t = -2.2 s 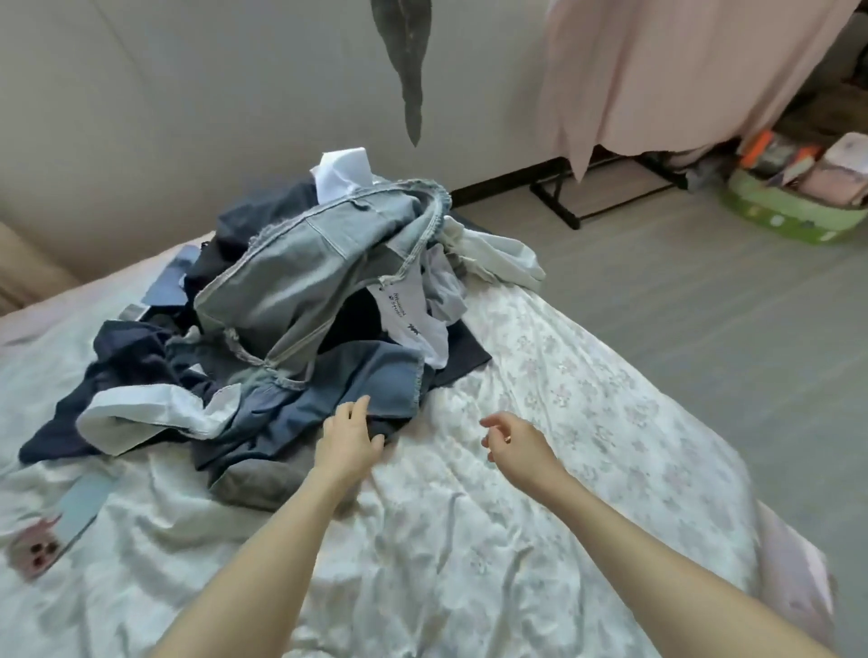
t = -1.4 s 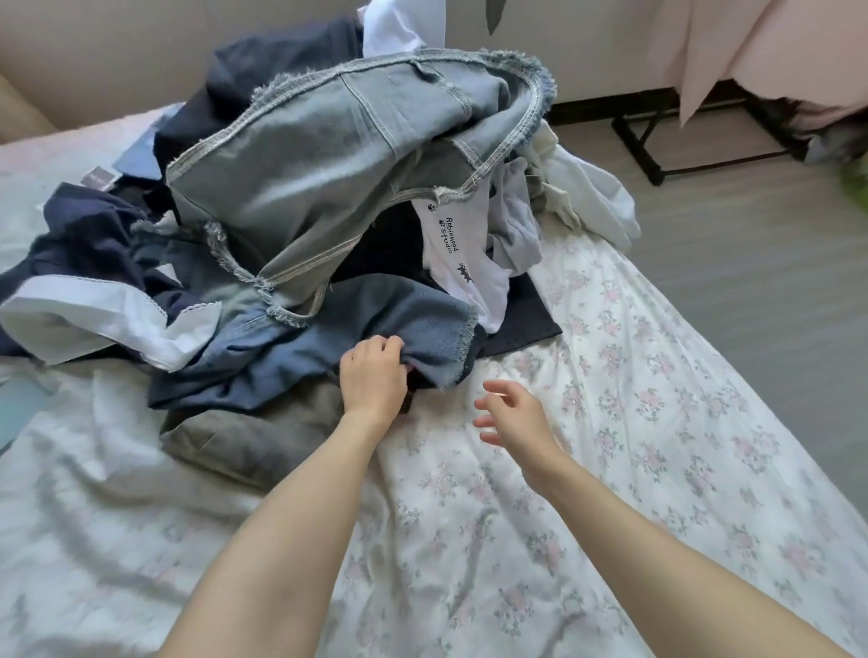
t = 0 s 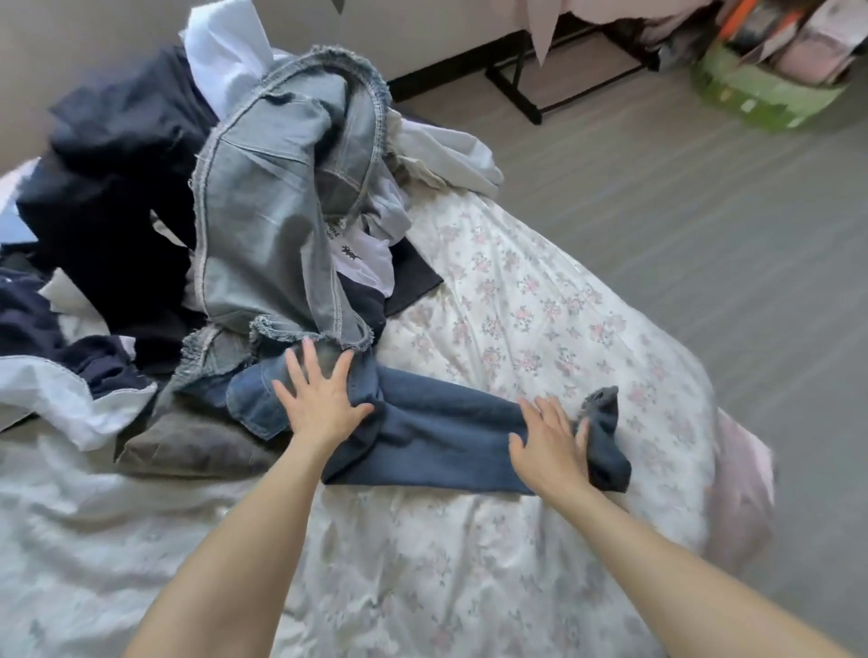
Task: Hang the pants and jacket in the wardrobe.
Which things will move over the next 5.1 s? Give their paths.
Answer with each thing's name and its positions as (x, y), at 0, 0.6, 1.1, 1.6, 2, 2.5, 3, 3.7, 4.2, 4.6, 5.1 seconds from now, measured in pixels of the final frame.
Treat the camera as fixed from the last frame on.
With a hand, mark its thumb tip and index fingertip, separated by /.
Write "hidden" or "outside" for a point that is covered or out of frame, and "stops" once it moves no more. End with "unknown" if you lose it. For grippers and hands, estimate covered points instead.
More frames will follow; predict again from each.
frayed blue denim jacket: (292, 292) (365, 341) (642, 545) hidden hidden hidden hidden hidden hidden hidden hidden
left hand: (372, 399)/(345, 350) (463, 482)/(459, 478) (724, 526)/(752, 482) unknown
right hand: (514, 428)/(522, 390) (412, 392)/(413, 401) (802, 656)/(771, 627) unknown

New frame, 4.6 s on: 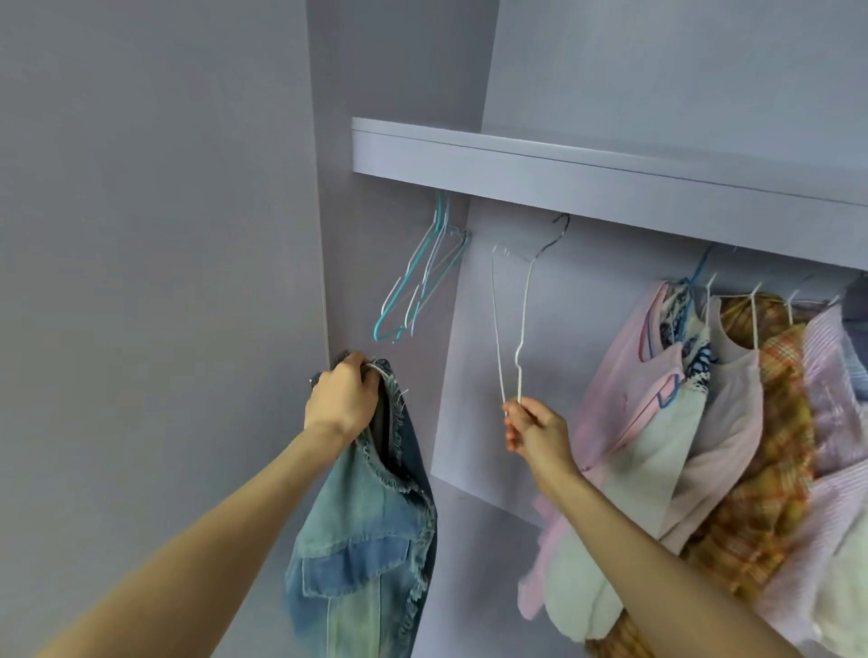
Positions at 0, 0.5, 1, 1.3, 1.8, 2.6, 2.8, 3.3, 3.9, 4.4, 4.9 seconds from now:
frayed blue denim jacket: (366, 529) (388, 590) (371, 617) (401, 635) (425, 623) (306, 584) (301, 588) (335, 598) (319, 633) (325, 598) (359, 578)
white wire hanger: (515, 312) (491, 500) (517, 520) (466, 533) (452, 449) (485, 536) (469, 551) (423, 522) (429, 575) (364, 501) (386, 457)
left hand: (360, 366)/(364, 375) (376, 414)/(373, 432) (381, 450)/(388, 467) (416, 463)/(425, 480) (319, 516)/(332, 503) (304, 431)/(300, 431) (310, 430)/(316, 417) (388, 489)/(371, 439) (358, 505)/(364, 486) (315, 470)/(279, 483) (335, 419)/(317, 408)
right hand: (511, 408)/(503, 413) (500, 511)/(487, 519) (520, 481)/(512, 488) (413, 513)/(440, 475) (486, 486)/(454, 464) (519, 479)/(504, 499) (473, 496)/(466, 505) (438, 469)/(417, 480) (374, 535)/(368, 537) (493, 471)/(475, 453) (540, 445)/(531, 429)

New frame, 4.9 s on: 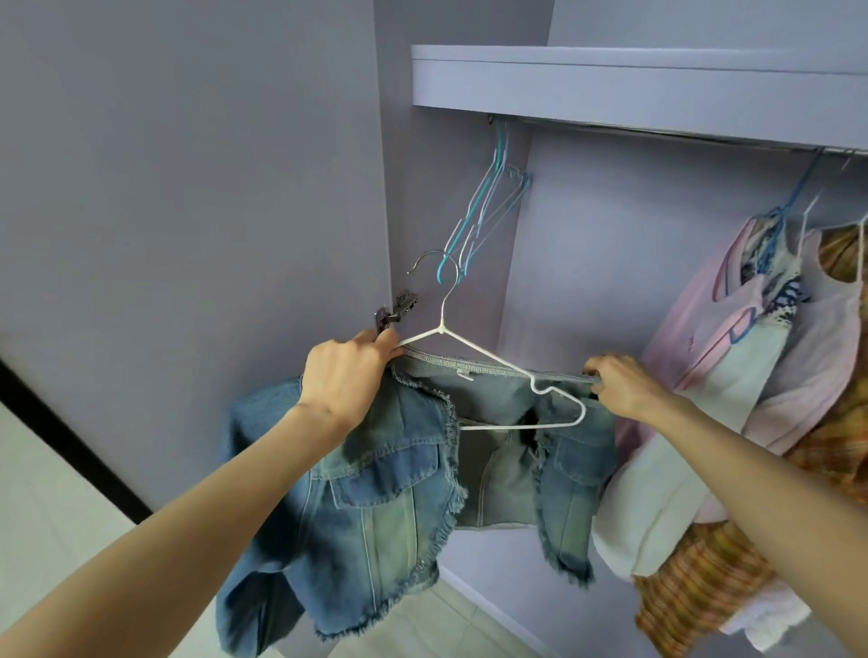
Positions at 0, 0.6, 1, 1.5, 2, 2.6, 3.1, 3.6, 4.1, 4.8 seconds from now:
frayed blue denim jacket: (420, 482) (436, 450) (416, 443) (421, 415) (468, 447) (482, 431) (521, 448) (496, 456) (495, 438) (455, 437)
white wire hanger: (445, 377) (438, 367) (437, 347) (445, 331) (523, 359) (582, 366) (557, 364) (525, 369) (531, 363) (487, 352)
left hand: (399, 340)/(382, 332) (367, 348)/(381, 332) (392, 323)/(390, 314) (399, 322)/(390, 312) (417, 361)/(388, 306) (337, 340)/(338, 366) (476, 412)/(438, 359) (413, 361)/(414, 356) (461, 368)/(431, 378) (413, 355)/(395, 364)
right hand: (595, 381)/(586, 367) (605, 319)/(596, 305) (541, 458)/(538, 463) (507, 320)/(508, 293) (514, 299)/(504, 318) (597, 322)/(584, 337) (558, 322)/(549, 342) (533, 325)/(521, 343) (528, 317)/(521, 336) (608, 331)/(603, 312)

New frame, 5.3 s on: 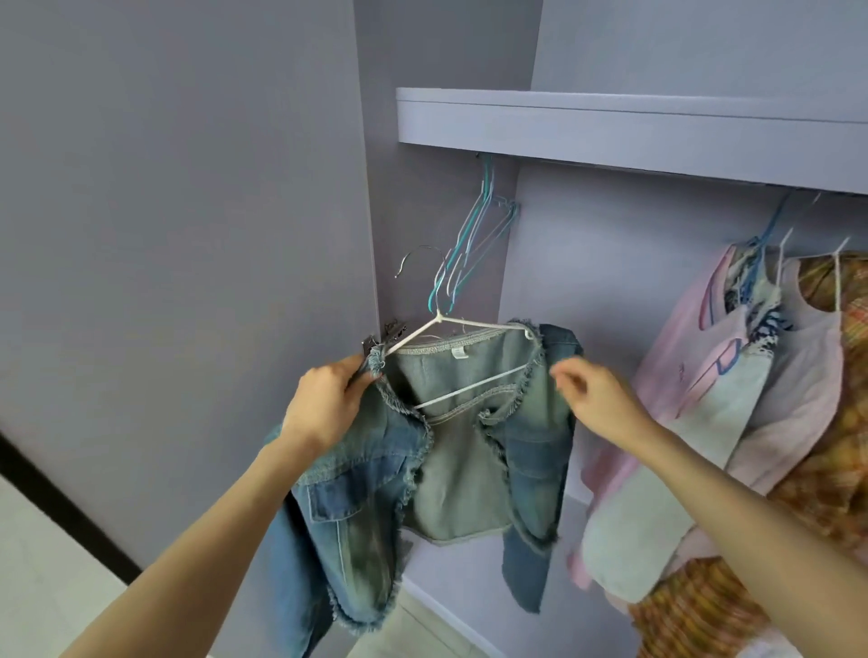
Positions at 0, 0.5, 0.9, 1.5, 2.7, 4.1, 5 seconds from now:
frayed blue denim jacket: (427, 454) (431, 473) (499, 492) (507, 475) (546, 448) (530, 441) (642, 371)
white wire hanger: (448, 355) (447, 375) (477, 359) (512, 377) (554, 361) (569, 362) (680, 262)
left hand: (371, 368)/(350, 388) (364, 368)/(352, 381) (414, 386)/(374, 337) (357, 333)/(367, 312) (498, 331)/(489, 337) (500, 325)/(490, 330) (609, 209)/(646, 132)
right hand: (559, 380)/(552, 382) (556, 396)/(576, 392) (585, 399)/(620, 409) (628, 401)/(670, 421) (673, 424)/(685, 445) (697, 445)/(713, 449) (730, 331)/(727, 330)

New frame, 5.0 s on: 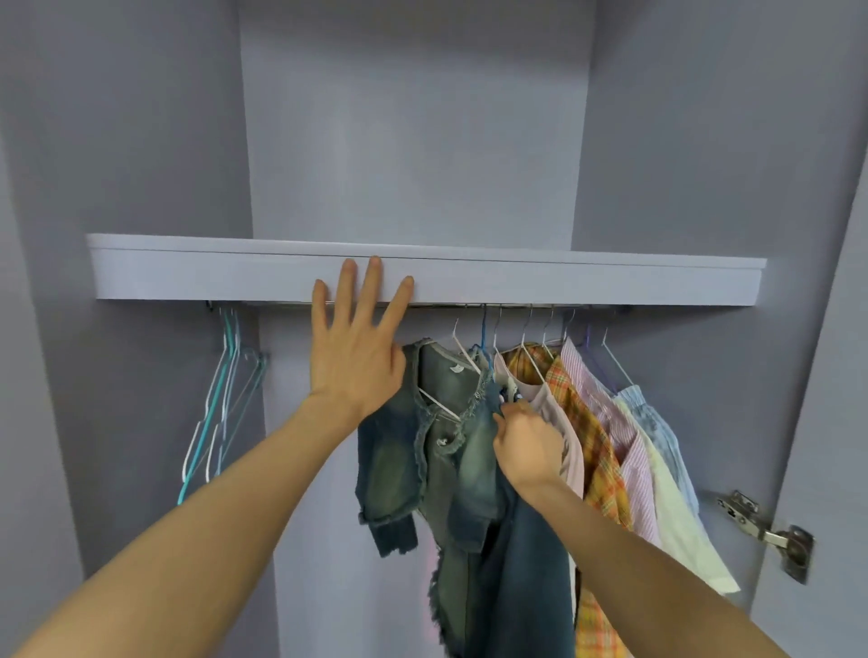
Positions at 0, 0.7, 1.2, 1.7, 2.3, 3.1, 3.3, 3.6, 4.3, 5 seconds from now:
frayed blue denim jacket: (461, 482) (478, 492) (439, 416) stops
left hand: (392, 339)/(404, 273) (386, 372)/(395, 298) (335, 642)/(314, 566) unknown
right hand: (508, 418)/(503, 418) (489, 436)/(497, 391) (455, 612)/(430, 587) unknown

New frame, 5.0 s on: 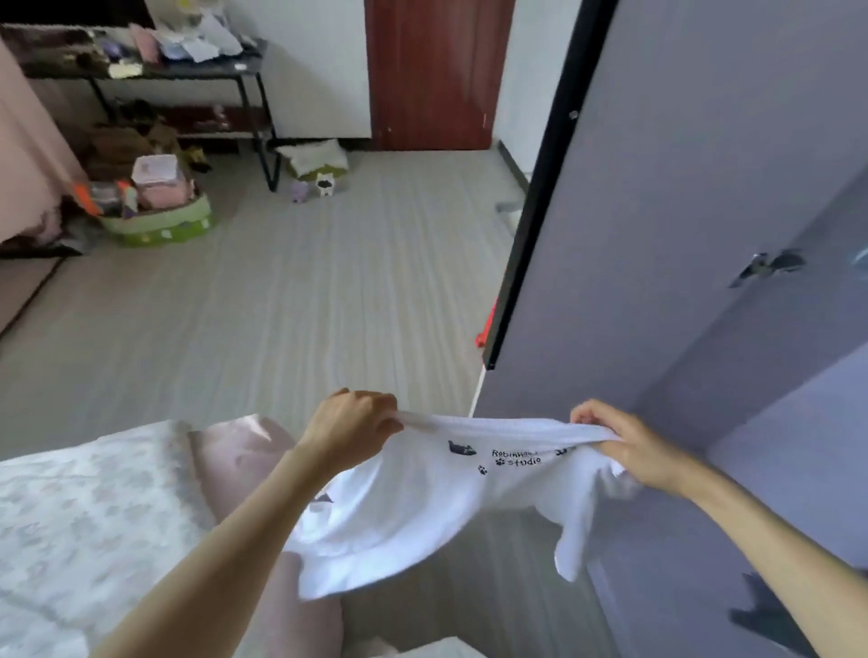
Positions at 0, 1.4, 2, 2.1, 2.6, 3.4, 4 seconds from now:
white T-shirt with black cat prints: (448, 482) outside outside outside (851, 348) (867, 391) outside
light blue hanger: hidden hidden outside outside outside outside (783, 378)
left hand: (401, 408)/(390, 407) (805, 224)/(828, 224) (785, 222)/(825, 217) (791, 216)/(823, 216) (801, 294)/(820, 300) (804, 315)/(842, 316) (829, 262)/(853, 255)
right hand: (593, 443)/(567, 435) outside outside outside outside outside (848, 395)/outside

